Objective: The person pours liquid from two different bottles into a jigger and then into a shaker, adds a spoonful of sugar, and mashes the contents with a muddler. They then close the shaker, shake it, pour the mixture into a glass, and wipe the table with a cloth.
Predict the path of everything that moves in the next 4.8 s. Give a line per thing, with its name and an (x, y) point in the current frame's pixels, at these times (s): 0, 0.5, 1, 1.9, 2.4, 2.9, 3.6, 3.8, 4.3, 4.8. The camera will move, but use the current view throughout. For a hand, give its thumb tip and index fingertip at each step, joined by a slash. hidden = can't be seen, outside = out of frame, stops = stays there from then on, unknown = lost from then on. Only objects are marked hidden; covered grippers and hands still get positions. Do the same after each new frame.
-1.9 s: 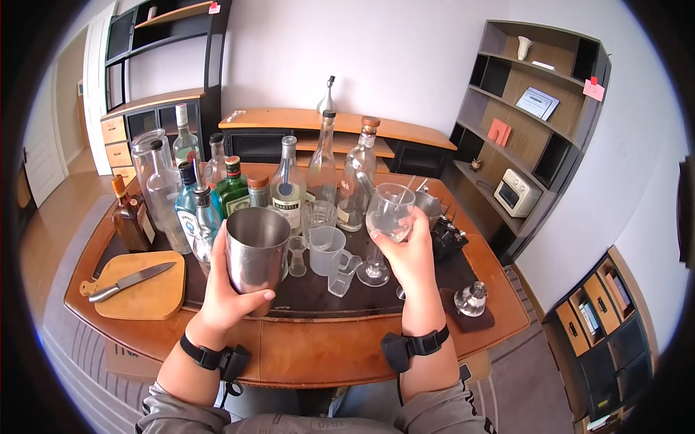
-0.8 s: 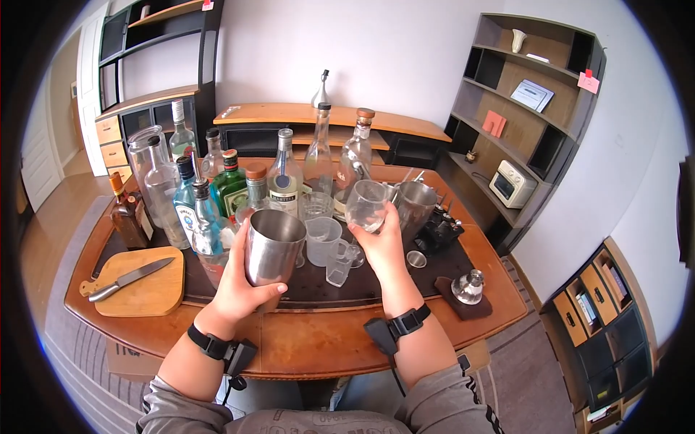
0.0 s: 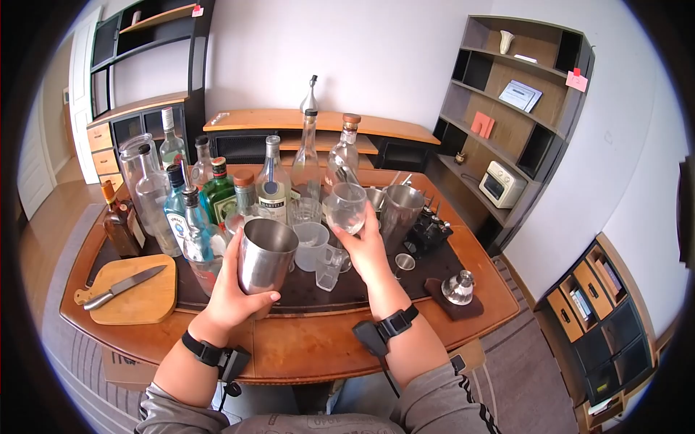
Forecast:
steel cocktail shaker body: (265, 260) (268, 262) (274, 262) (268, 272) (270, 271) (269, 272) (251, 260) (238, 259) (450, 232) (455, 248)
steel shaker strainer lid: (458, 289) (458, 289) (450, 288) (219, 226) (239, 223) (246, 223) (243, 207) (221, 208) (513, 186) (480, 213)
left hand: (276, 299)/(240, 227) (278, 301)/(240, 230) (278, 304)/(241, 234) (281, 313)/(240, 238) (281, 309)/(240, 238) (281, 309)/(239, 238) (271, 298)/(220, 234) (260, 296)/(201, 229) (272, 305)/(236, 231) (272, 293)/(246, 231)
right hand: (336, 228)/(364, 202) (450, 258)/(466, 244) (458, 273)/(470, 261) (265, 219)/(268, 187) (270, 209)/(271, 185) (271, 211)/(273, 188) (242, 233)/(274, 178) (222, 273)/(263, 187) (474, 218)/(531, 204) (459, 227)/(497, 219)

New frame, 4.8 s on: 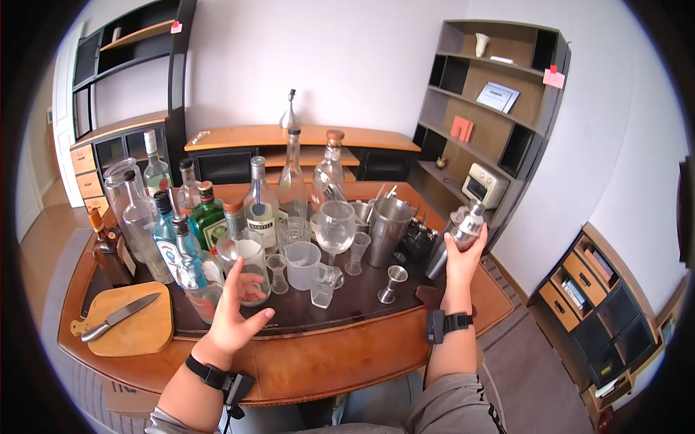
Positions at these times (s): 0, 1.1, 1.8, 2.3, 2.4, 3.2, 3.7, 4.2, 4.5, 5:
dark brown cloth: (430, 297) (430, 297) (452, 285) (437, 298) (422, 305) (352, 316) (340, 307) (352, 288) (354, 274) (342, 310)
left hand: (271, 316)/(239, 257) (264, 313)/(246, 261) (267, 312)/(254, 267) (266, 312)/(257, 270) stops
right hand: (448, 235)/(484, 224) (449, 279)/(454, 267) (446, 285)/(440, 275) (440, 306)/(431, 298) (427, 315)/(418, 304) (362, 332)/(357, 317) (355, 317)/(346, 306) (356, 304)/(358, 295) (349, 290)/(359, 281) (356, 324)/(359, 311)

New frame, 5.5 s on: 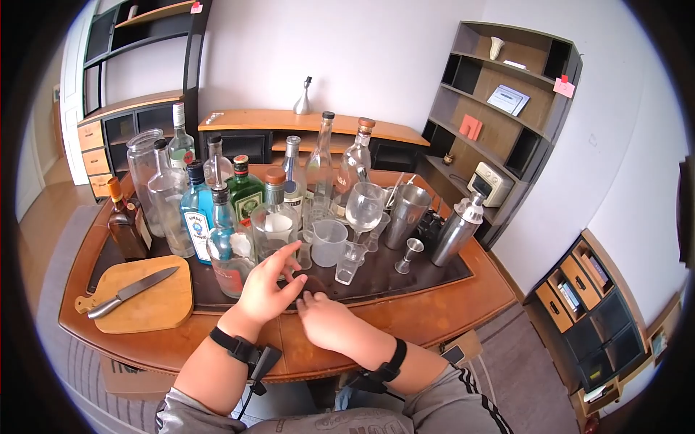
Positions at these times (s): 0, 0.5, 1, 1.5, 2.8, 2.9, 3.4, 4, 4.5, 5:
dark brown cloth: (313, 290) (328, 281) (306, 284) (378, 290) (444, 277) (420, 274) (400, 278) (354, 300) (411, 297) (385, 295)
right hand: (309, 319)/(303, 301) (326, 306)/(325, 287) (304, 307)/(296, 293) (384, 307)/(374, 301) (434, 289)/(435, 279) (412, 295)/(413, 283) (395, 300)/(395, 286) (348, 336)/(350, 312) (408, 326)/(407, 308) (381, 322)/(380, 305)

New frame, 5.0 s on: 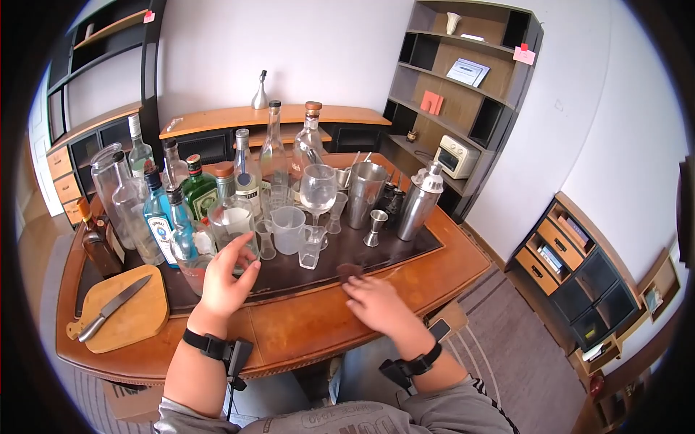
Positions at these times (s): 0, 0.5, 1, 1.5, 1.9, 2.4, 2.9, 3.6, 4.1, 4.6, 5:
dark brown cloth: (351, 275) (344, 282) (354, 278) (307, 293) (419, 257) (340, 280) (277, 300) (393, 262) (323, 290) (305, 280) (424, 248)
right hand: (350, 302)/(348, 285) (356, 298)/(349, 293) (363, 283)/(357, 283) (322, 301)/(318, 302) (425, 267)/(421, 264) (346, 302)/(333, 291) (248, 331)/(231, 322) (398, 279)/(392, 269) (289, 320)/(279, 297) (311, 309)/(303, 288) (415, 261)/(419, 249)

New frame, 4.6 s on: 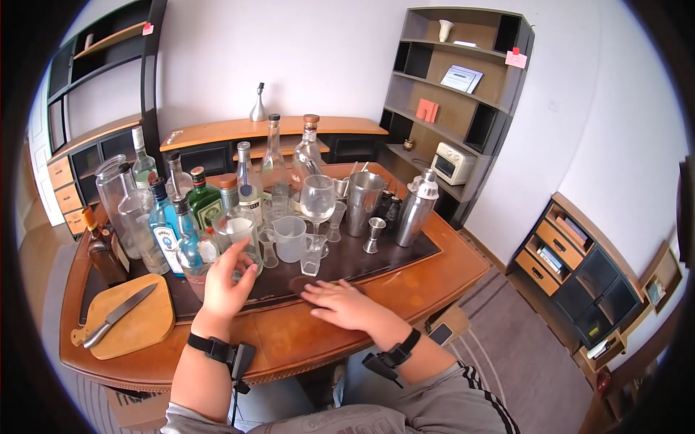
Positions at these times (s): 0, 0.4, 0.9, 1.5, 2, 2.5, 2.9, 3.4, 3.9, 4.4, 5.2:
dark brown cloth: (307, 286) (422, 253) (335, 312) (468, 237) (450, 257) stops
left hand: (253, 269)/(247, 239) (254, 270)/(248, 240) (253, 270)/(247, 241) (256, 272)/(249, 244) (260, 273)/(258, 248) (249, 265)/(248, 251) (242, 262)/(243, 250) (208, 246)/(158, 221) (202, 241)/(179, 234) (201, 240)/(181, 234) (105, 340)/(101, 329)
right hand: (314, 314)/(305, 294) (413, 266)/(417, 254) (341, 338)/(328, 314) (467, 248)/(467, 238) (399, 187)/(395, 186) (349, 202)/(349, 200) (331, 211)/(333, 210) (331, 214)/(334, 215) stops

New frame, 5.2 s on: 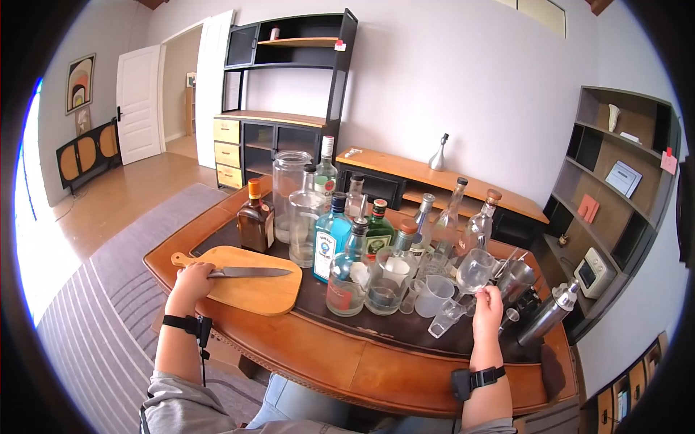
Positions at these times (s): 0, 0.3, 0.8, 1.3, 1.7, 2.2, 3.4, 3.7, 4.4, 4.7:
steel kitchen knife: (239, 272) (237, 281) (242, 287) (243, 286) (241, 276) stops
clear red-label bottle with pour spout: (347, 279) (347, 279) (347, 279) (347, 279) (347, 279) (347, 279) (347, 279) (344, 276) (338, 283) (352, 305)
left hand: (210, 281)/(212, 271) (208, 296)/(212, 286) (221, 306)/(222, 295) (226, 306)/(226, 295) (218, 291)/(217, 281) (351, 263)/(334, 216) (353, 270)/(345, 247) (353, 268)/(339, 250) (347, 268)/(343, 255) (359, 293)/(362, 278)
right hand: (479, 290)/(479, 293) (479, 290)/(479, 293) (478, 291)/(479, 294) (478, 291)/(480, 294) (479, 290)/(479, 294) (478, 291)/(478, 295) (439, 317)/(453, 296) (440, 317)/(454, 295) (443, 317)/(456, 297) (456, 293)/(463, 285)

